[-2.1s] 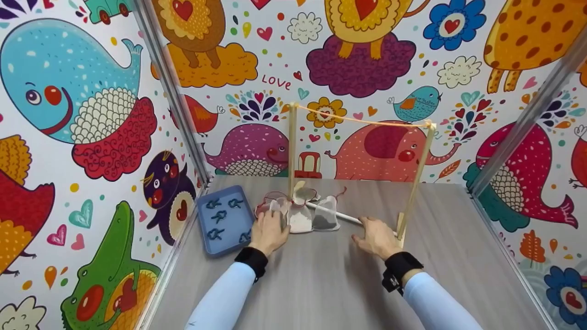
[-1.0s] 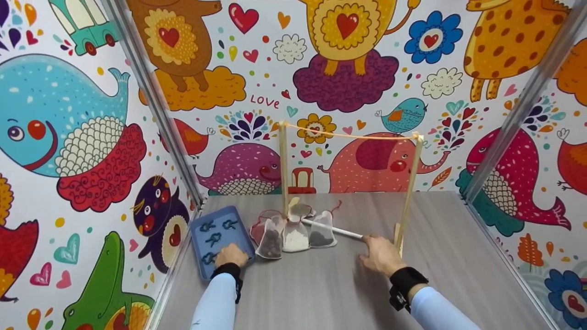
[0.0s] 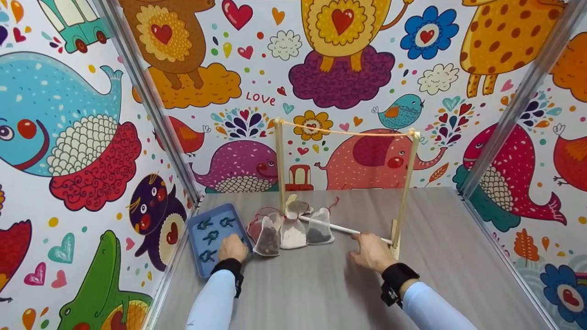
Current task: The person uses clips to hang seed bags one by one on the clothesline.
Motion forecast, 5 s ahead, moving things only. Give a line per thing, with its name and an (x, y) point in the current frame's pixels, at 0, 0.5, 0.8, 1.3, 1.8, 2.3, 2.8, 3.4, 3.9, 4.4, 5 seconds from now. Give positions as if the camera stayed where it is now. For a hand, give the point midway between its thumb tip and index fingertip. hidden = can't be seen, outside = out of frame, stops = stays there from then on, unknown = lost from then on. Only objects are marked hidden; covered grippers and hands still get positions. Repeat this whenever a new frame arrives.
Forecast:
green plastic clip: hidden (270, 220) (297, 223) (312, 231) (328, 230) (334, 225) (328, 191) (322, 134) (313, 136) (308, 141) (306, 148)
mesh bag of dark brown seeds: (267, 238) (267, 238) (268, 238) (269, 238) (270, 238) (274, 239) (291, 204) (295, 169) (291, 155) (298, 155) (297, 166)
left hand: (242, 249) (276, 229) (303, 234) (312, 235) (261, 232) (270, 236) (285, 206) (289, 175) (287, 156) (293, 153) (291, 164)
right hand: (351, 250) (334, 241) (319, 235) (319, 238) (336, 240) (341, 236) (339, 200) (334, 146) (319, 141) (312, 145) (317, 155)

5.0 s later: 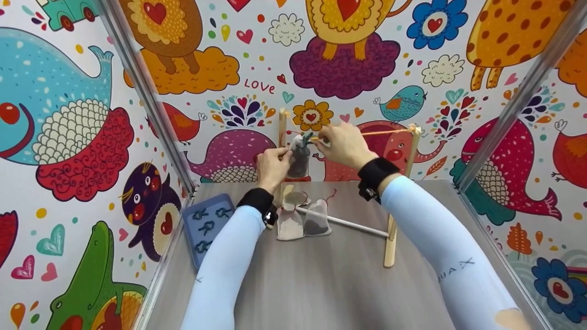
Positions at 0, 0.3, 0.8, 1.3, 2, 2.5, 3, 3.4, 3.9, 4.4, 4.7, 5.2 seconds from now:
green plastic clip: (203, 247) hidden hidden hidden hidden (228, 236) (262, 210) (303, 211) (310, 216) (330, 212) (336, 216) (334, 218)
left hand: (290, 155) (274, 157) (219, 188) (208, 243) (213, 250) (227, 243) (257, 216) (298, 216) (304, 219) (260, 221) (266, 235) (269, 243)
right hand: (318, 147) (338, 164) (355, 188) (359, 205) (354, 218) (351, 222) (341, 221) (315, 221) (315, 225) (337, 221) (343, 226) (342, 228)

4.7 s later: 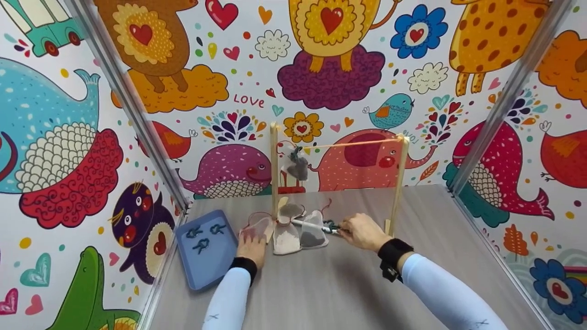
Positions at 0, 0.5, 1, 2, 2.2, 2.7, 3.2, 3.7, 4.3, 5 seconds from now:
green plastic clip: (332, 227) (330, 230) (331, 212) (328, 155) (325, 151) (319, 160) stops
mesh bag of red seeds: (257, 230) (260, 238) (270, 231) (308, 177) (308, 175) (311, 175) (317, 174) stops
left hand: (262, 250) (266, 258) (266, 244) (299, 178) (300, 174) (308, 173) (283, 182) (218, 202) (216, 247) (221, 257)
right hand: (339, 237) (338, 240) (343, 222) (340, 160) (335, 158) (330, 165) (330, 170) (348, 193) (351, 232) (349, 243)

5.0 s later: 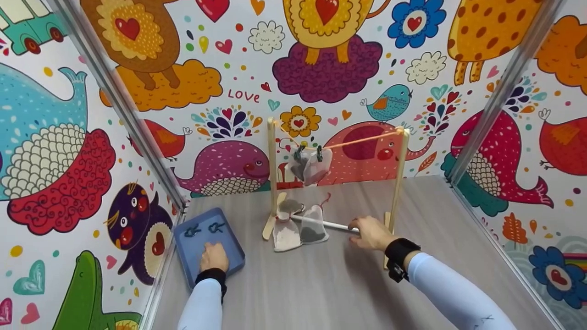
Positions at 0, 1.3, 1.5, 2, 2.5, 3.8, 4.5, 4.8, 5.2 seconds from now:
green plastic clip: hidden (283, 213) (298, 212) (311, 214) (335, 221) (335, 209) (345, 150) (349, 158) (347, 159)
mesh bag of white seeds: (286, 237) (286, 237) (286, 237) (286, 237) (287, 236) (285, 223) (321, 194) (326, 182) (331, 171)
left hand: (221, 256) (275, 210) (290, 209) (300, 212) (275, 242) (281, 233) (315, 204) (318, 194) (324, 180)
right hand: (349, 237) (325, 236) (316, 230) (318, 223) (345, 231) (346, 220) (356, 159) (358, 163) (357, 164)

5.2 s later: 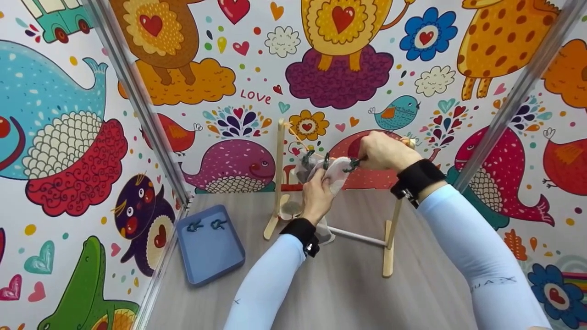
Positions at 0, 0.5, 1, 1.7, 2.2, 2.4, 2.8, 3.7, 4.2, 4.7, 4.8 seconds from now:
green plastic clip: (218, 225) (218, 225) (218, 225) (218, 225) (218, 225) (218, 225) (218, 225) (236, 241) (248, 223) (312, 215) (320, 219)
blue plastic tray: (211, 245) (211, 245) (211, 245) (211, 245) (211, 239) (215, 246) (216, 253) stops
left hand: (329, 184) (330, 189) (270, 198) (221, 235) (225, 248) (229, 254) (228, 254) (232, 248) (250, 230) (311, 223) (317, 224)
right hand: (363, 170) (356, 172) (363, 194) (357, 230) (360, 243) (357, 242) (353, 244) (349, 242) (338, 242) (317, 229) (317, 228)

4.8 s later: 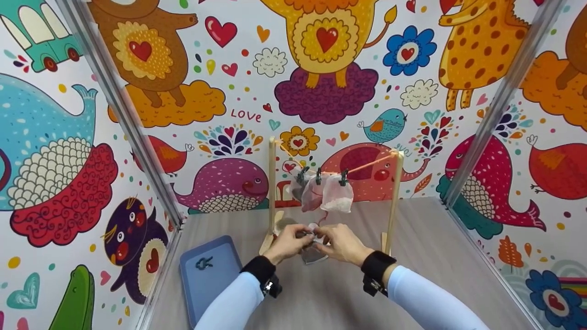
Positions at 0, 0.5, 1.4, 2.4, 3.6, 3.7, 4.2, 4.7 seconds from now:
green plastic clip: (314, 237) (324, 240) (334, 251) (300, 161) (296, 161) (297, 161) (297, 168) (300, 171)
mesh bag of green seeds: (285, 223) (285, 223) (290, 225) (282, 198) (291, 182) (290, 183) (292, 185) (297, 189)
left hand: (312, 240) (287, 229) (285, 245) (278, 198) (288, 167) (289, 166) (280, 173) (209, 240)
right hand: (312, 245) (331, 250) (340, 260) (318, 173) (308, 165) (308, 168) (308, 185) (335, 232)

